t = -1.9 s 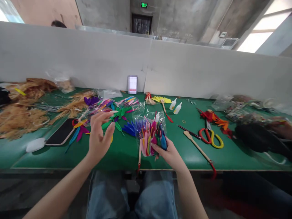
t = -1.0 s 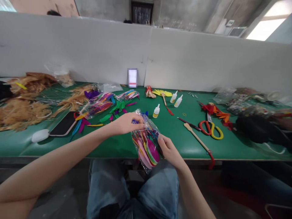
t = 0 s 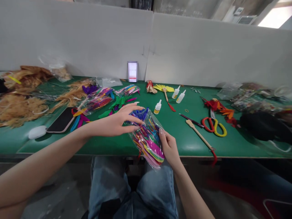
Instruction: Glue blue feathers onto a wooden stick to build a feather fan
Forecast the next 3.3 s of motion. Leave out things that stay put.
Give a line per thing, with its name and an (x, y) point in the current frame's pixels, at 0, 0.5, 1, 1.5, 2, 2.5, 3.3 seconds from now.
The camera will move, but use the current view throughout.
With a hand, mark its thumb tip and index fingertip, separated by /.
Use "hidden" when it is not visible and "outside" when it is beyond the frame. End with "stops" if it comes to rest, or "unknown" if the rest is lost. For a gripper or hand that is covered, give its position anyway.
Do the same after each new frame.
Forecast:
clear plastic bag of multicolored feathers: (148, 140) (148, 141) (149, 142) (149, 142) (146, 141) (146, 141) (155, 139)
left hand: (138, 128)/(145, 127) (141, 124)/(145, 126) (138, 122)/(145, 130) (143, 129)/(144, 128) (142, 125)/(141, 127) (144, 121)/(142, 124) (127, 87)/(126, 92)
right hand: (160, 130)/(156, 140) (158, 132)/(155, 139) (159, 132)/(156, 141) (159, 134)/(157, 142) (158, 135)/(154, 142) (147, 145)/(147, 141) (156, 142)/(156, 143)

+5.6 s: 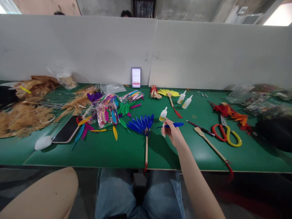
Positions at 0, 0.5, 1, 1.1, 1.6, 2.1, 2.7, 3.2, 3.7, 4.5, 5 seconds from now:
single blue feather: (173, 125) (173, 126) (161, 122) (160, 122) (159, 120) (158, 119) (157, 122) (157, 123) (160, 121) (156, 126) (153, 124)
right hand: (167, 118)/(165, 126) (164, 119)/(164, 127) (155, 118)/(155, 125) (154, 117)/(155, 124) (155, 115)/(155, 121) (155, 118)/(157, 126) (155, 123)/(156, 126) (157, 117)/(160, 125) (161, 116)/(163, 122) (153, 121)/(158, 127) (152, 120)/(155, 126)

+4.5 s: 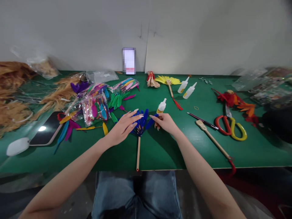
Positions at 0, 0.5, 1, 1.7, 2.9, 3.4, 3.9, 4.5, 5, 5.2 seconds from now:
left hand: (135, 125)/(142, 117) (136, 133)/(143, 123) (138, 147)/(143, 128) unknown

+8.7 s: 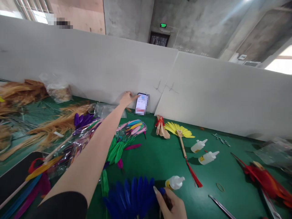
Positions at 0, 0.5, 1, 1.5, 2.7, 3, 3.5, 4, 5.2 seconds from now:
single blue feather: (160, 192) (158, 193) (163, 218) (158, 212) (160, 208) (161, 205) (161, 205) (165, 202) (171, 212)
left hand: (138, 96)/(132, 98) (137, 155)/(132, 161) (145, 206)/(138, 212) (141, 214)/(135, 199) (139, 210)/(137, 194) (141, 214)/(138, 197) (140, 214)/(138, 197) (140, 214)/(138, 196) outside/(151, 192)
right hand: (156, 190)/(160, 204) (158, 191)/(165, 204) (163, 211)/outside (158, 203)/(166, 215) (160, 199)/(167, 210) (161, 196)/(165, 205) (163, 194)/(168, 204) (167, 193)/(170, 204) (175, 201)/(175, 206)

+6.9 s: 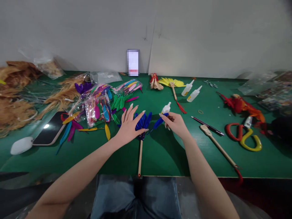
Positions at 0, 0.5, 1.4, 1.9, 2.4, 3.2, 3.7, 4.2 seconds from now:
single blue feather: (159, 122) (158, 122) (156, 123) (151, 123) (151, 123) (152, 123) stops
left hand: (146, 129)/(144, 112) (146, 129)/(144, 113) (148, 130)/(147, 114) (143, 123)/(142, 113) (145, 135)/(144, 117) (146, 135)/(144, 117) (145, 132)/(144, 115) (149, 129)/(146, 124)
right hand: (160, 115)/(162, 121) (159, 116)/(162, 121) (157, 117)/(160, 123) (152, 117)/(156, 124) stops

